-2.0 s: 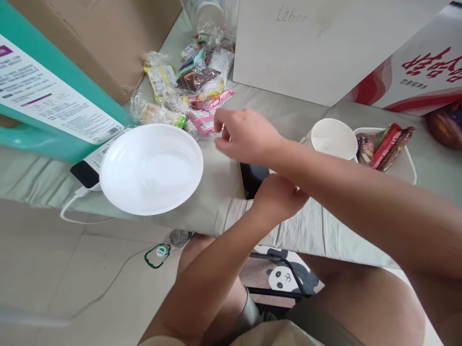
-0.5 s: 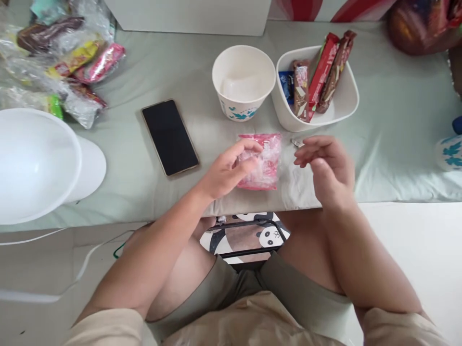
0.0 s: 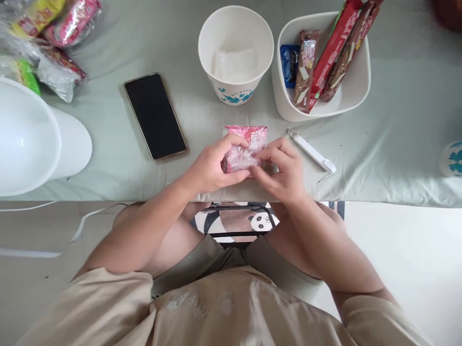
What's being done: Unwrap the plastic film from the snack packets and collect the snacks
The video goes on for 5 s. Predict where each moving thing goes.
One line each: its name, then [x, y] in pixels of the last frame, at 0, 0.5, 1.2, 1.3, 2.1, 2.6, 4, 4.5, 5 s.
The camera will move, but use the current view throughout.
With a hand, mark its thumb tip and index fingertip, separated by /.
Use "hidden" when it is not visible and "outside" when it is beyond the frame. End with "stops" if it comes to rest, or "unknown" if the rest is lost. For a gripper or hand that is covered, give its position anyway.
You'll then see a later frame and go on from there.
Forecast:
pink Nabati wafer packet: [245, 148] [240, 144] [239, 137] [242, 139] [230, 130] [204, 118] [247, 170] [254, 171] [250, 159]
clear plastic film: hidden hidden hidden hidden hidden hidden [234, 198] [279, 148] [274, 122]
white utility knife: [312, 152] [307, 146] [265, 168] [261, 167] [245, 172] [245, 182] [280, 152] stops
left hand: [247, 172]/[248, 149] [246, 158]/[231, 117] [251, 152]/[232, 116] [252, 157]/[233, 120] [237, 155]/[212, 104] [213, 135]/[176, 85] [242, 184]/[239, 127] [244, 189]/[254, 135] [244, 165]/[240, 123]
right hand: [253, 164]/[253, 162] [305, 155]/[313, 136] [261, 162]/[259, 167] [252, 162]/[254, 173] [233, 173]/[241, 181] [238, 180]/[245, 191] [267, 165]/[266, 166] [332, 132]/[314, 126] [271, 153]/[274, 149]

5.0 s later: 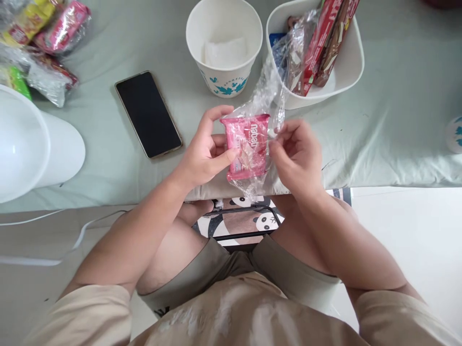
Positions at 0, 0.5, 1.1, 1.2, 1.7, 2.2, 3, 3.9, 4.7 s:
pink Nabati wafer packet: [247, 147] [228, 133] [225, 132] [235, 137] [247, 152] [250, 149] [393, 61] [326, 52] [326, 52]
clear plastic film: [269, 106] [254, 123] [253, 144] [250, 133] [244, 141] [228, 128] [214, 131] [255, 114] [276, 123]
left hand: [241, 154]/[234, 112] [215, 127]/[210, 101] [209, 125]/[210, 102] [216, 124]/[216, 108] [235, 135]/[225, 138] [217, 126]/[212, 132] [192, 122]/[191, 129] [192, 115]/[179, 115] [200, 99]/[190, 117]
right hand: [269, 140]/[272, 136] [294, 129]/[294, 119] [290, 134]/[296, 119] [300, 138]/[293, 133] [253, 153]/[252, 150] [274, 124]/[257, 149] [421, 61]/[388, 79] [298, 110]/[303, 110] [354, 99]/[365, 101]

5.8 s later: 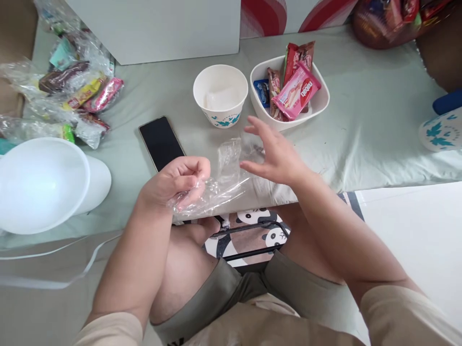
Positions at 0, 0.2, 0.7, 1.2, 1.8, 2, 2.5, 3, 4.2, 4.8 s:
clear plastic film: [220, 178] [218, 193] [246, 174] [254, 165] [246, 147] [234, 150] [232, 153] [235, 157] [239, 191] [249, 155]
left hand: [203, 178]/[190, 188] [190, 191]/[185, 196] [209, 146]/[200, 150] [194, 136]/[181, 133] [193, 147]/[187, 147] [191, 136]/[182, 144] [161, 117]/[167, 144] [131, 126]/[166, 151] [199, 166]/[200, 118] [204, 135]/[213, 132]
right hand: [238, 168]/[239, 119] [230, 183]/[220, 143] [279, 146]/[281, 156] [311, 124]/[311, 136] [325, 112]/[305, 117] [299, 134]/[291, 104] [289, 139]/[296, 109] [289, 147]/[291, 139] [293, 140]/[296, 128] [249, 158]/[258, 162]

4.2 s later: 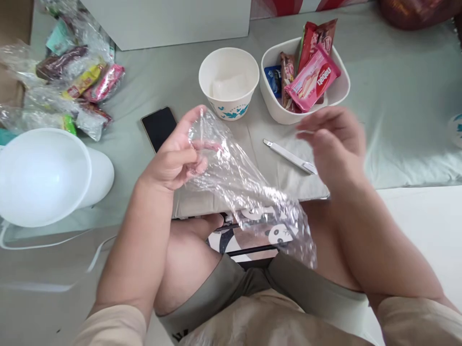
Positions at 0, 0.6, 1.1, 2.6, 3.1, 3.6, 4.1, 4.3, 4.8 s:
clear plastic film: [245, 187] [258, 150] [268, 155] [249, 180] [245, 166] [251, 147] [253, 164] [244, 164] [249, 150]
left hand: [205, 160]/[204, 109] [210, 127]/[219, 124] [230, 130]/[226, 140] [238, 159]/[241, 156] [224, 147]/[225, 138] [240, 151]/[228, 130] [229, 149]/[230, 153] [230, 154]/[229, 150] [238, 153]/[237, 148]
right hand: [309, 133]/[312, 119] [260, 153]/[268, 157] [273, 139]/[279, 147] [264, 161]/[261, 163] [260, 157]/[266, 131] [262, 152]/[262, 140] [274, 149]/[262, 156] [258, 159]/[261, 164] [250, 163]/[250, 162]

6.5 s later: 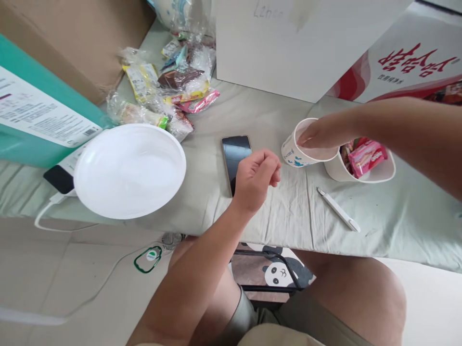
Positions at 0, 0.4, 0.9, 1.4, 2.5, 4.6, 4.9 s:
dark brown snack packet in film: [181, 78] [181, 78] [182, 81] [276, 49] [305, 176] [289, 128] [293, 132]
yellow snack packet in film: [191, 92] [191, 92] [191, 92] [191, 92] [191, 92] hidden [205, 97]
left hand: [283, 156]/[276, 172] [232, 149]/[232, 162] [226, 141]/[230, 158] [232, 135]/[238, 157] [303, 186]/[293, 169] [279, 145]/[272, 142] [289, 148]/[276, 136]
right hand: [291, 122]/[308, 122] [203, 117]/[185, 71] [189, 92]/[185, 76] [297, 67]/[290, 50] [345, 203]/[324, 182] unknown

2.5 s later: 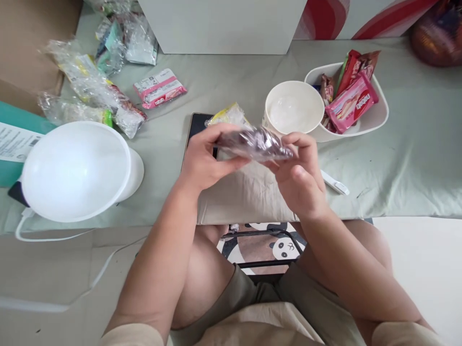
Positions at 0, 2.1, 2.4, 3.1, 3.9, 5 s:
white utility knife: [334, 182] hidden hidden [313, 165] [311, 153] [307, 154]
dark brown snack packet in film: [256, 145] [193, 85] [208, 91] [294, 167] [289, 150] [294, 165]
yellow snack packet in film: [227, 117] hidden [145, 79] stops
left hand: [255, 157]/[239, 139] [167, 108]/[190, 110] [188, 111]/[199, 102] [302, 180]/[289, 145] [290, 163]/[289, 138] [307, 184]/[289, 133]

